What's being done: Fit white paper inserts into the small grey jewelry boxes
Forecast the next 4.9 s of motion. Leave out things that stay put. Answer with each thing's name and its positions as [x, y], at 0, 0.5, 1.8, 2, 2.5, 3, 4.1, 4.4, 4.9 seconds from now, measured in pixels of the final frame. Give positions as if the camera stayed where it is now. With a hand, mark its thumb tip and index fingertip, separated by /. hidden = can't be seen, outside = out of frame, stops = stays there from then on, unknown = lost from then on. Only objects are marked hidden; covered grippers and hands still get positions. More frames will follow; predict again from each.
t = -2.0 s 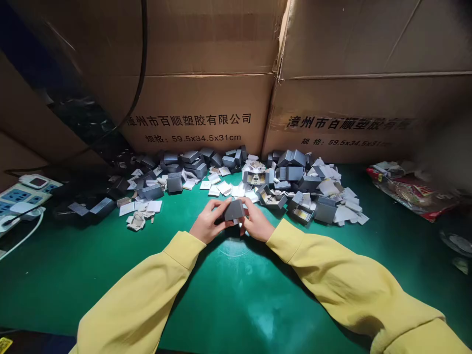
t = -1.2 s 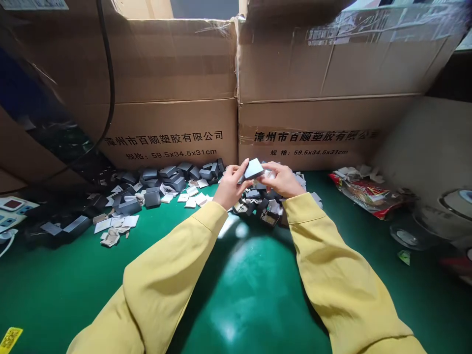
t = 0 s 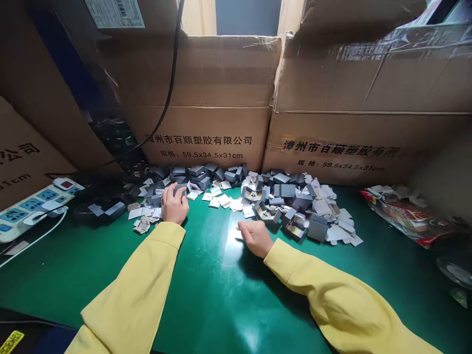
small grey jewelry box: [179, 190] [180, 193] [216, 208] stops
white paper insert: [239, 234] [232, 235] [221, 205] hidden hidden hidden hidden hidden hidden
left hand: [186, 196]/[188, 189] [185, 193]/[185, 187] [212, 210]/[215, 203] [214, 212]/[217, 204] stops
right hand: [238, 223]/[246, 240] [230, 234]/[238, 246] [220, 209]/[218, 212] [218, 211]/[217, 213] [216, 215]/[216, 216] [216, 216]/[215, 216] [217, 212]/[219, 209] stops

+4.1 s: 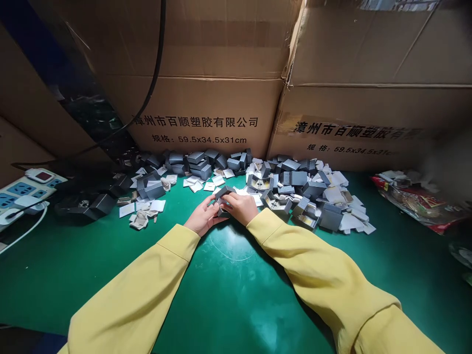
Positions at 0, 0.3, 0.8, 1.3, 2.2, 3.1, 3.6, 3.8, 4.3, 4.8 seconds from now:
small grey jewelry box: [223, 199] [224, 198] [223, 199] [224, 199] [223, 200] [223, 201] [223, 200] [219, 197] [199, 192] [201, 195]
left hand: [221, 204]/[222, 196] [222, 205]/[221, 195] [221, 205]/[221, 195] [221, 205]/[223, 194] [222, 205]/[222, 194] [225, 205]/[224, 196] [224, 205]/[224, 196] [218, 202]/[219, 192] [193, 194]/[202, 186] [195, 195]/[204, 189]
right hand: [221, 203]/[223, 200] [221, 203]/[223, 201] [222, 202]/[223, 202] [221, 203]/[225, 204] [221, 204]/[225, 204] [222, 206]/[223, 201] [222, 204]/[222, 200] [228, 203]/[219, 197] [236, 201]/[227, 199] [224, 177]/[226, 176]

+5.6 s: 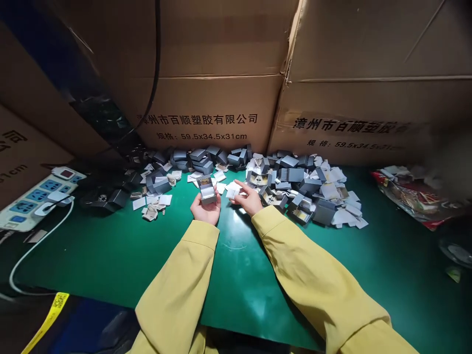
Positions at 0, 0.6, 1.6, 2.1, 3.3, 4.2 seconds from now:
small grey jewelry box: [207, 190] [217, 188] [236, 195] [234, 195] [231, 206] [188, 189]
white paper insert: [233, 190] [235, 187] [236, 193] [234, 193] [231, 208] [183, 185]
left hand: [201, 192]/[210, 185] [211, 188]/[220, 184] [231, 194]/[232, 191] [230, 195]/[232, 193] [235, 199]/[234, 197] [185, 185]/[195, 183]
right hand: [235, 196]/[233, 181] [236, 191]/[238, 183] [243, 188]/[237, 186] [243, 188]/[241, 185] [238, 195]/[234, 193] [217, 196]/[215, 195]

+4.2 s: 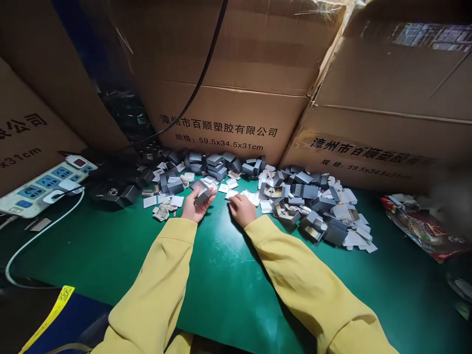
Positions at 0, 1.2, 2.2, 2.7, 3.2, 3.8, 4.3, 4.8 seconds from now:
small grey jewelry box: [203, 193] [130, 187] [218, 204] [213, 198] [216, 199] [225, 206] [228, 206] [218, 207]
white paper insert: [199, 188] [130, 183] [217, 196] [212, 195] [215, 197] [221, 202] [223, 203] hidden
bunch of white paper inserts: [162, 212] [169, 207] [237, 211] [234, 199] [234, 200] [236, 202] [238, 203] [242, 200]
left hand: [201, 188]/[210, 188] [152, 183]/[142, 173] [222, 209]/[225, 198] [226, 202]/[222, 191] [228, 203]/[223, 190] [234, 209]/[231, 195] [234, 209]/[232, 197] [224, 208]/[226, 197]
right hand: [231, 203]/[228, 201] [184, 217]/[175, 210] [241, 206]/[238, 208] [244, 202]/[246, 198] [236, 208]/[239, 201] [237, 209]/[235, 197] [237, 211]/[237, 200] [240, 208]/[241, 198]

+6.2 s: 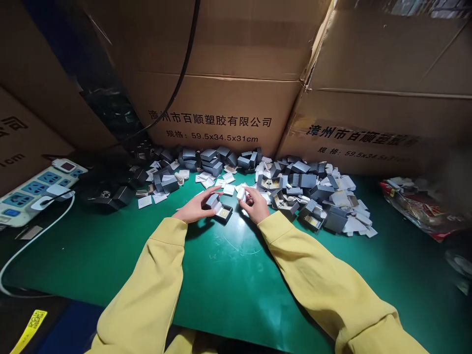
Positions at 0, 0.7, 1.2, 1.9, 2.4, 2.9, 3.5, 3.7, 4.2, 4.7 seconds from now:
small grey jewelry box: [219, 208] [229, 201] [230, 199] [229, 197] [229, 197] [229, 198] [229, 201] stops
left hand: [217, 213]/[221, 187] [229, 212]/[228, 187] [228, 209]/[228, 187] [229, 207]/[228, 186] [229, 208]/[229, 186] [229, 208]/[228, 186] [228, 210]/[231, 189] stops
right hand: [242, 200]/[240, 189] [232, 208]/[231, 195] [233, 209]/[234, 194] [232, 208]/[233, 207] [232, 210]/[233, 207] [235, 211]/[234, 207] [235, 215]/[232, 209] [235, 216]/[233, 211] [233, 214]/[233, 200] [234, 210]/[233, 204]

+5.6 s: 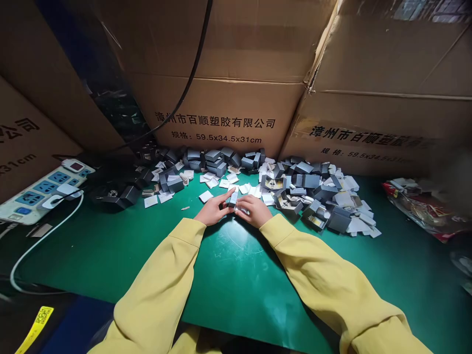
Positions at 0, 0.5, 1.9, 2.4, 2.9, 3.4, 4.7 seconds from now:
small grey jewelry box: [233, 201] [232, 202] [270, 213] [277, 217] [280, 219] [277, 216] [281, 214]
left hand: [234, 209]/[235, 189] [239, 212]/[235, 188] [270, 212]/[271, 208] [272, 215]/[276, 213] [277, 218]/[278, 217] [276, 216]/[270, 219] [279, 224]/[281, 210]
right hand: [236, 212]/[234, 206] [241, 212]/[236, 204] [274, 214]/[277, 221] [277, 215]/[275, 210] [280, 217]/[276, 214] [277, 215]/[275, 212] unknown

